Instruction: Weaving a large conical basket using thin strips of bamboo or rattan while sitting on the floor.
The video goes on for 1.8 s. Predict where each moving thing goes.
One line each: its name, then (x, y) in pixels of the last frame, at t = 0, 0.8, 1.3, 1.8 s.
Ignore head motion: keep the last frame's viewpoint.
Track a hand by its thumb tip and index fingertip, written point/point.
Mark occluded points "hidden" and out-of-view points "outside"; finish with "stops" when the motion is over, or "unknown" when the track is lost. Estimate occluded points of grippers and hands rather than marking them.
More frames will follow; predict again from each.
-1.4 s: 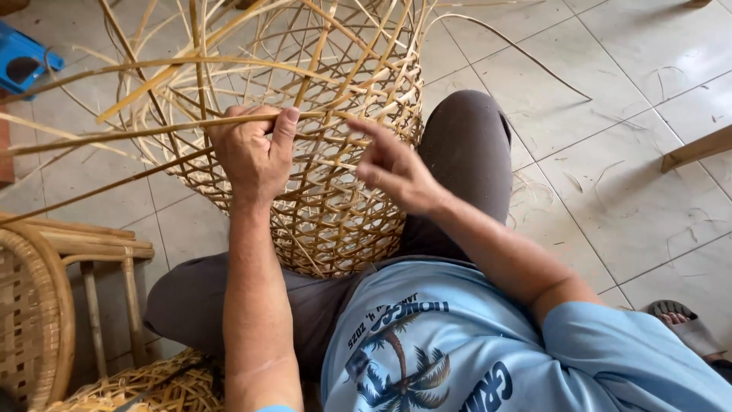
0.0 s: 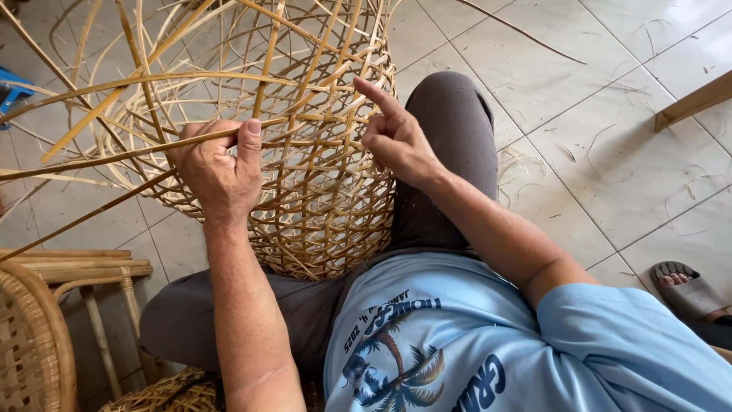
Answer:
right hand: (366, 145)/(357, 78) (334, 165)/(321, 99) (354, 216)/(340, 158) (351, 190)/(339, 142)

